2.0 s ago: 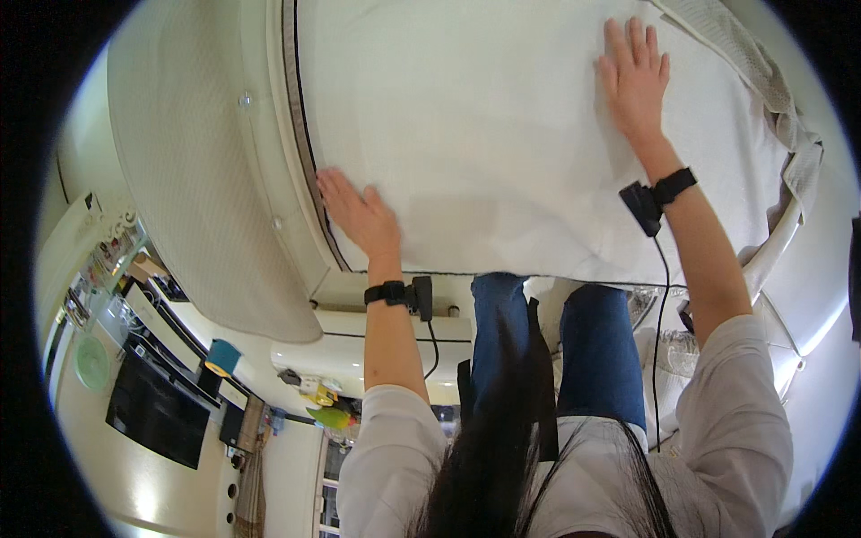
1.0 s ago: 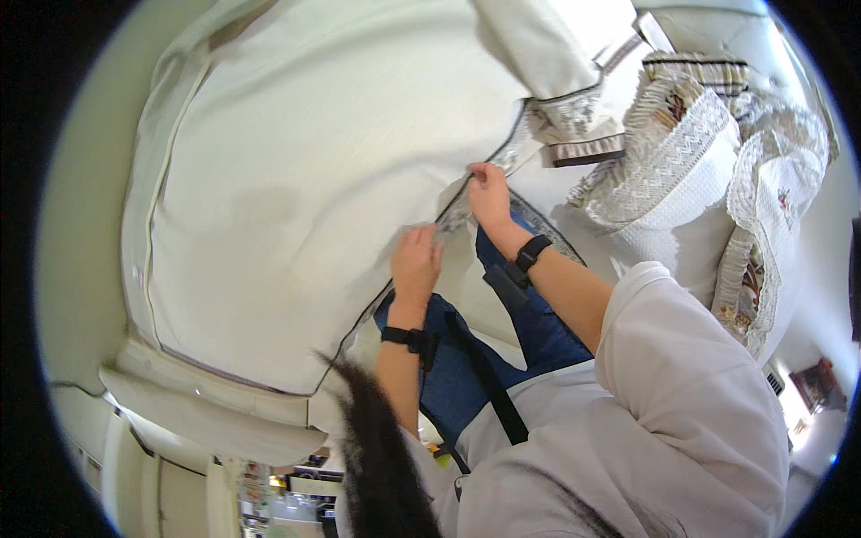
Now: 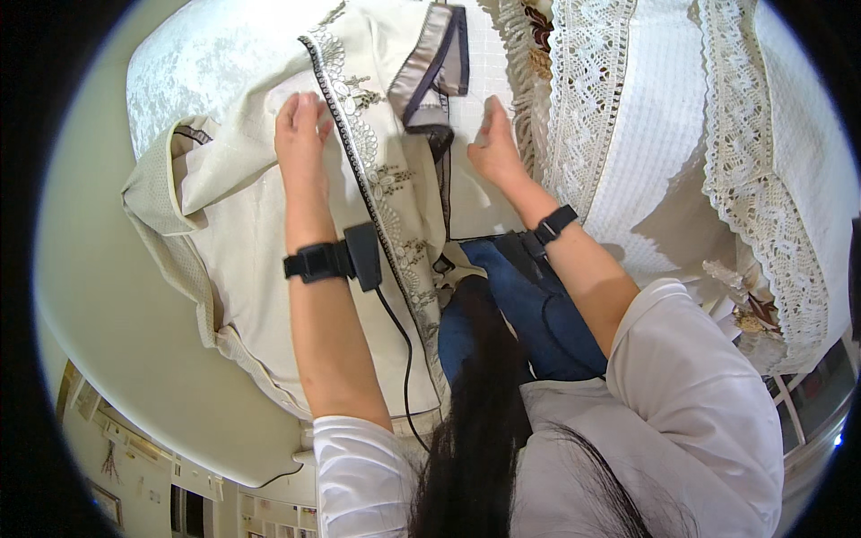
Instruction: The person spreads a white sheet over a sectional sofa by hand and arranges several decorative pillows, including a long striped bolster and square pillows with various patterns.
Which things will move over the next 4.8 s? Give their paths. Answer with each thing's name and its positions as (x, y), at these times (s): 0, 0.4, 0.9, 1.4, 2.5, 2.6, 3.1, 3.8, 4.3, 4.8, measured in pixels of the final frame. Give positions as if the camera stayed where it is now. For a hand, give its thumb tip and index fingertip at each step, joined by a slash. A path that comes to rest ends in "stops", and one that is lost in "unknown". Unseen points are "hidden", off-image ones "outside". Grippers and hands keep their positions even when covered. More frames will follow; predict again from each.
cream sofa cover with lace trim: (276, 222) (303, 256) (323, 279) (328, 290) (376, 248) (377, 257) (381, 264) (388, 291) (384, 311) (383, 311)
left hand: (307, 101)/(314, 101) (438, 245)/(423, 231) (463, 253)/(441, 239) (472, 245)/(466, 235) (463, 218)/(465, 223) (460, 221)/(466, 225) (461, 224)/(461, 221) (442, 298)/(452, 289) (425, 319)/(437, 314) (439, 323)/(447, 318)
right hand: (469, 138)/(489, 99) (413, 167)/(427, 152) (471, 185)/(473, 190) (457, 235)/(433, 225) (452, 202)/(443, 185) (446, 205)/(433, 191) (445, 211)/(434, 192) (458, 245)/(459, 224) (421, 229)/(430, 232) (427, 216)/(440, 216)

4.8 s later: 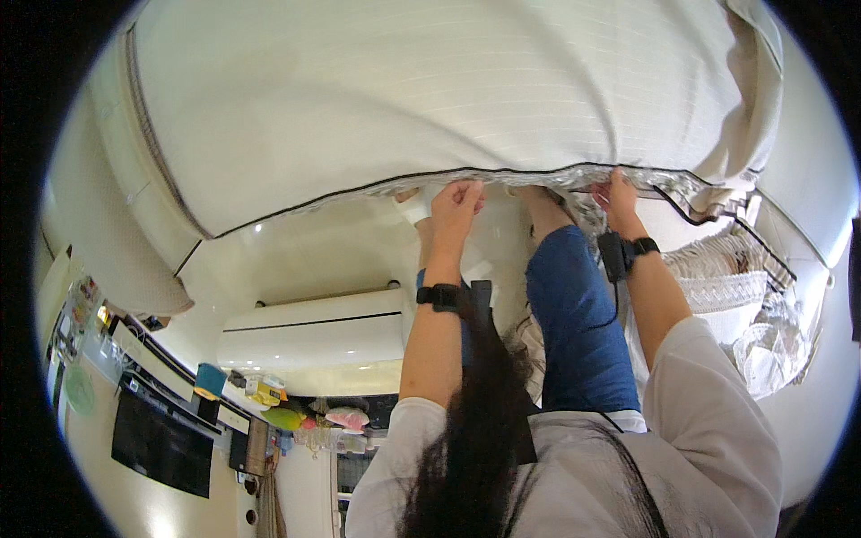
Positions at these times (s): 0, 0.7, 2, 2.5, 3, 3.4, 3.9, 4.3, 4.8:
cream sofa cover with lace trim: (430, 81) (368, 103) (507, 55) (656, 40) (719, 133) (743, 164) (699, 119) (700, 125) (781, 211)
left hand: (473, 182)/(475, 191) (227, 221)/(221, 224) (426, 99)/(416, 54) (737, 130)/(739, 122) (740, 134)/(737, 122) (726, 170)/(727, 167) (714, 111)/(715, 109) (709, 118)/(698, 107) (816, 196)/(819, 188)
right hand: (614, 166)/(604, 176) (507, 163)/(514, 158) (489, 192)/(485, 185) (687, 190)/(690, 191) (703, 192)/(699, 197) (733, 201)/(733, 201) (710, 188)/(720, 188) (700, 181)/(702, 180) (778, 271)/(779, 273)

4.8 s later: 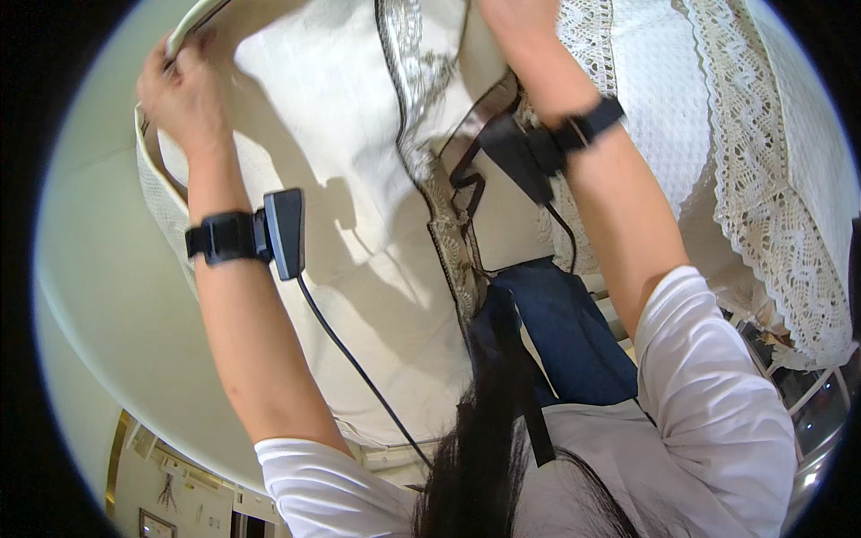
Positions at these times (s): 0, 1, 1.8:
cream sofa cover with lace trim: (350, 229) (359, 182) (367, 169)
left hand: (199, 40)/(181, 40) (286, 50)/(262, 53) (303, 32)/(269, 32)
right hand: outside (429, 41)/(454, 15) (418, 19)/outside

